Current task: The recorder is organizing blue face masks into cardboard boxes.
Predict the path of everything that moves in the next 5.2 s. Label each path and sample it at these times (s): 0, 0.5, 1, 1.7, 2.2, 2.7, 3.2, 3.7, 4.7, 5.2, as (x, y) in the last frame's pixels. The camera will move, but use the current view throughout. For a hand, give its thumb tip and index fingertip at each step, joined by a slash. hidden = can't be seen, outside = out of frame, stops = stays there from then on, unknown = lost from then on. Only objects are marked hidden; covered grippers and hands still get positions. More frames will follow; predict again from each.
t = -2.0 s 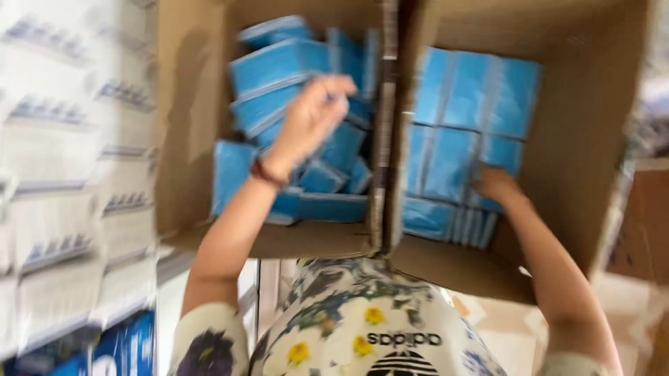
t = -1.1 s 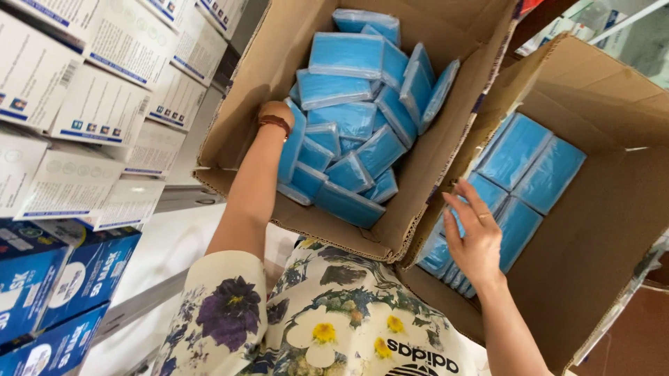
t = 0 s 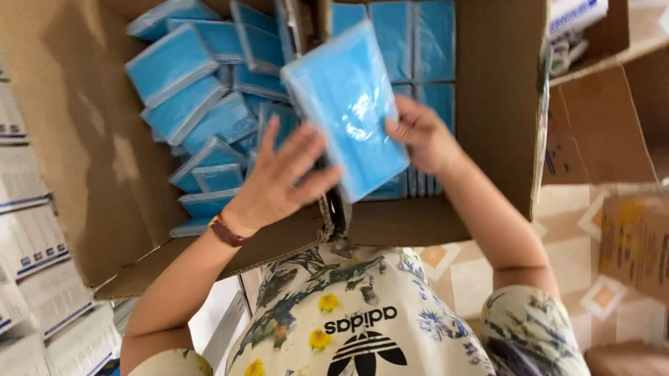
wrapped blue face mask pack: (347, 110) (394, 167) (378, 184) (382, 192) stops
wrapped blue face mask pack: (290, 195) (290, 195) (290, 195) (290, 195) (293, 191) (241, 130) (345, 141) (412, 78) (355, 50) (363, 51)
left hand: (331, 178)/(344, 175) (313, 155)/(323, 140) (308, 152)/(321, 135) (257, 153)/(256, 149) (270, 187)/(279, 178) (216, 156)/(220, 140) (268, 149)/(259, 134) (344, 174)/(348, 139) (347, 182)/(356, 164) (236, 114)/(229, 92)
right hand: (386, 121)/(371, 109) (399, 166)/(389, 153) (385, 175)/(370, 165) (371, 179)/(367, 163) (350, 179)/(349, 155) (352, 171)/(347, 146) (395, 119)/(358, 131) (436, 97)/(420, 76) (345, 79)/(356, 49) (338, 90)/(343, 56)

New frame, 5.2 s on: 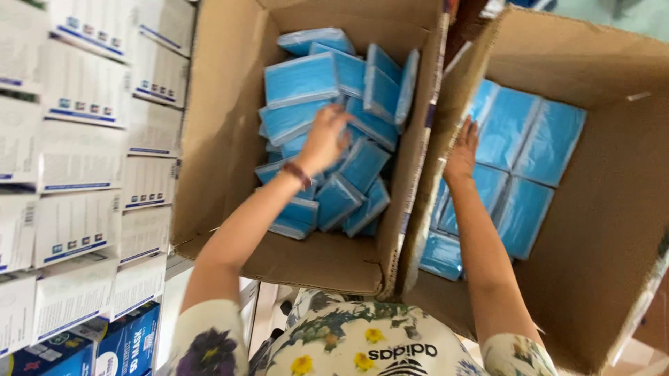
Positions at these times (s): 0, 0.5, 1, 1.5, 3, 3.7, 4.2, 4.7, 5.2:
wrapped blue face mask pack: (301, 79) (315, 75) (362, 91) (537, 247) (563, 241) (560, 197) (536, 184) (527, 257) (527, 260)
left hand: (348, 134)/(352, 114) (315, 91)/(319, 73) (335, 93)/(345, 81) (461, 225)/(503, 220) (471, 226)/(501, 219) (459, 193)/(465, 182) (443, 192)/(450, 181) (485, 253)/(486, 212) (471, 264)/(478, 229)
right hand: (439, 144)/(458, 116) (451, 178)/(453, 156) (464, 212)/(466, 191) (598, 232)/(512, 213) (555, 256)/(545, 225) (546, 212)/(557, 199) (520, 199)/(527, 181) (512, 284)/(507, 247) (508, 282)/(508, 248)

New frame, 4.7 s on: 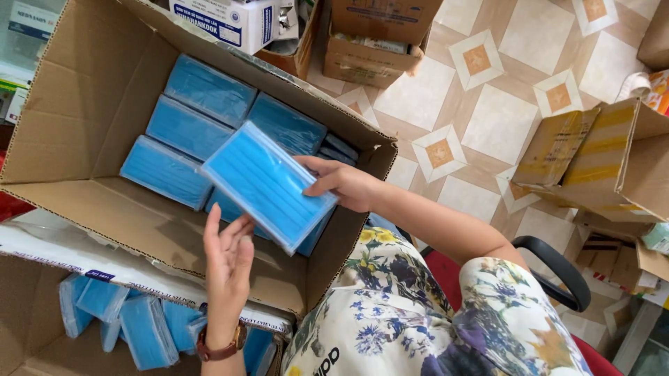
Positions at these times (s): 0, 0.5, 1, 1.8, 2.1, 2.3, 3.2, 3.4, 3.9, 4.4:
wrapped blue face mask pack: (269, 186) (277, 181) (291, 173) (223, 83) (221, 81) (222, 87) (185, 100) stops
wrapped blue face mask pack: (148, 331) (148, 331) (148, 331) (148, 331) (148, 331) (148, 331) (157, 262) (142, 266) (78, 279) (186, 52)
left hand: (246, 238)/(217, 205) (268, 238)/(245, 206) (253, 230)/(236, 209) (231, 238)/(227, 229) (231, 241)/(225, 233) (228, 243)/(223, 235) (175, 257)/(150, 248) (160, 267)/(132, 256) (99, 303)/(62, 267) (217, 220)/(164, 205)
right hand: (308, 192)/(286, 163) (310, 190)/(290, 159) (318, 171)/(305, 147) (244, 87)/(232, 59) (246, 84)/(235, 60) (246, 93)/(238, 67) (221, 212)/(208, 196) (232, 245)/(215, 229) (215, 265)/(185, 241) (242, 72)/(238, 58)

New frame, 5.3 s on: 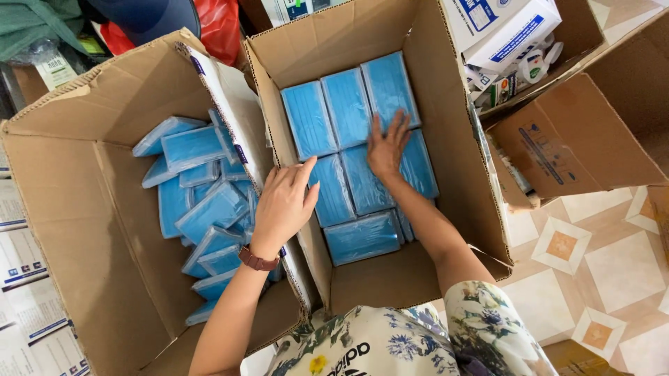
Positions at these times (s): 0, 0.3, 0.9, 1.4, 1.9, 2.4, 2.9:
wrapped blue face mask pack: (211, 212) (211, 212) (211, 212) (204, 199) (145, 204) (334, 221) (370, 188)
left hand: (317, 183)/(312, 156) (315, 182)/(312, 157) (212, 173)/(198, 160) (217, 203)/(198, 186) (160, 193)/(142, 179) (330, 235)/(334, 235) (313, 209)/(310, 180)
right hand: (373, 134)/(381, 110) (369, 136)/(378, 113) (335, 170)/(330, 140) (326, 239)/(320, 207) (332, 230)/(328, 202) (375, 223)/(362, 197) (378, 219)/(382, 184)

